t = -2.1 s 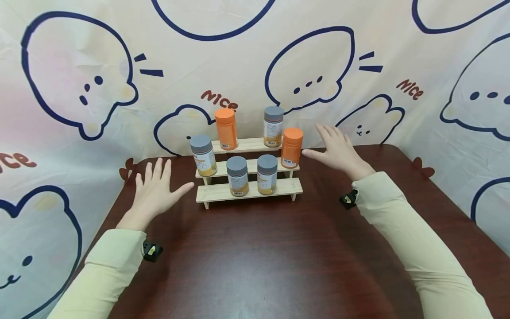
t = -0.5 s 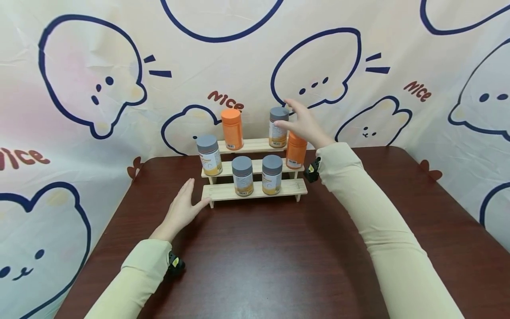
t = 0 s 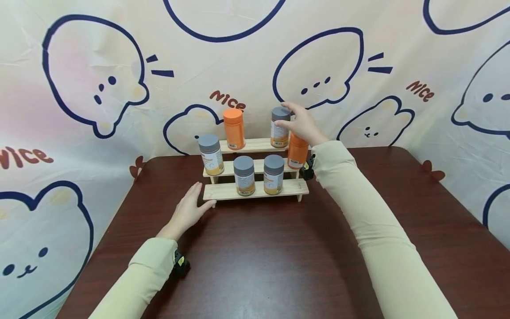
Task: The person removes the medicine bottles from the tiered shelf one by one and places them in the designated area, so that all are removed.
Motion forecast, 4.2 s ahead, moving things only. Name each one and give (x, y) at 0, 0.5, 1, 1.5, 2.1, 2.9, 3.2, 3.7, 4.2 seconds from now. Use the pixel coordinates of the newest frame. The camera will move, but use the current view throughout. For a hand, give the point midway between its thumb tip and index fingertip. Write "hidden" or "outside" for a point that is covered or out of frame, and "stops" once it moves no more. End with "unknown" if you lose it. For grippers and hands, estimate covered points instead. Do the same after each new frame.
gray-capped medicine bottle: (280, 128) (280, 128) (280, 128) (280, 128) (290, 112) (327, 117) (333, 134) (330, 158) (329, 167)
right hand: (273, 112) (273, 114) (274, 114) (275, 114) (287, 97) (327, 101) (332, 121) (328, 147) (325, 156)

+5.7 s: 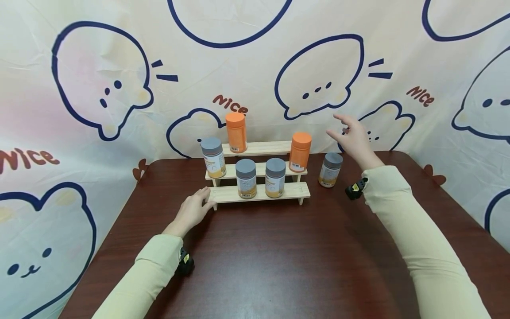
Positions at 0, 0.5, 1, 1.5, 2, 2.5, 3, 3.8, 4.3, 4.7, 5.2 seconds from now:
orange medicine bottle: (237, 132) (237, 132) (237, 132) (237, 132) (237, 132) (237, 132) (236, 132) (241, 128) (255, 113) (278, 102) (320, 104)
right hand: (325, 122) (289, 105) (257, 102) unknown

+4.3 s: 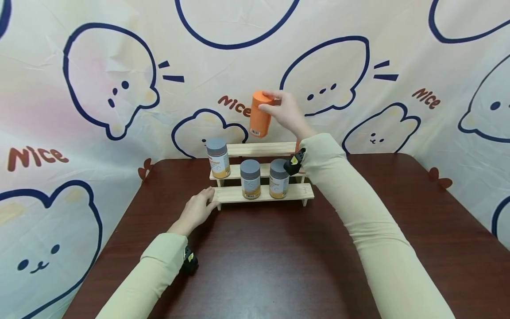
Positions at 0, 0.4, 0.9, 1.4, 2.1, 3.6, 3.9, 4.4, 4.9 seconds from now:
orange medicine bottle: (261, 114) (284, 103) (326, 106) (361, 128) (365, 164) (361, 173) stops
right hand: (256, 98) (282, 86) (326, 89) (362, 111) (365, 150) (359, 148) (351, 137) (325, 133) (304, 140)

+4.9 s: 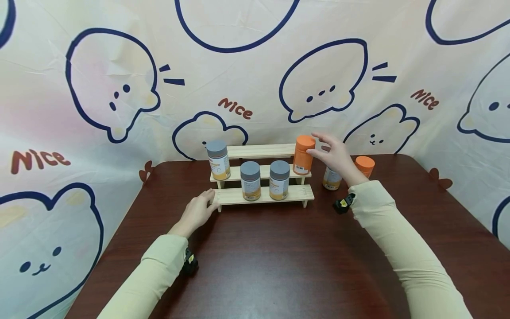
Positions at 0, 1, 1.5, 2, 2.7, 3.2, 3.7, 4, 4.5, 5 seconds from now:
orange medicine bottle: (304, 154) (304, 155) (310, 150) (344, 137) (395, 141) (392, 161) (387, 168) (385, 173) stops
right hand: (303, 141) (297, 143) (306, 137) (343, 123) (395, 126) (392, 147) unknown

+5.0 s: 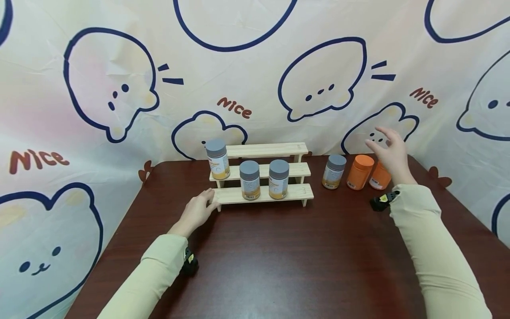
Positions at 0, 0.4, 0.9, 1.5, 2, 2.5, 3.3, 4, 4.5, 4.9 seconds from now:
gray-capped medicine bottle: (218, 159) (218, 159) (218, 159) (218, 159) (218, 159) (218, 159) (218, 160) (217, 161) (217, 161) (225, 146)
right hand: (366, 132) (331, 122) (287, 123) (241, 134) (218, 142) (207, 147) (205, 149) (205, 150) (205, 151) (215, 136)

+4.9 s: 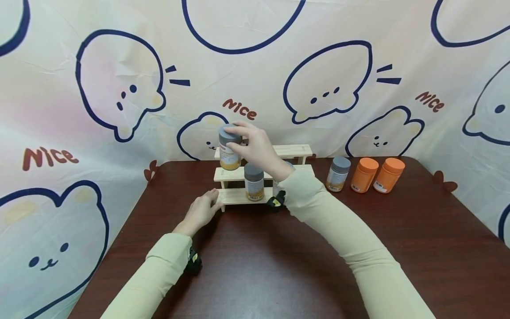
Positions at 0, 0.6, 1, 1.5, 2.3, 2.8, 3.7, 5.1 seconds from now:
gray-capped medicine bottle: (230, 147) (276, 146) (315, 150) (342, 171) (345, 190) stops
right hand: (221, 137) (271, 136) (313, 140) (340, 160) (341, 180) (340, 181) (323, 162) (274, 175)

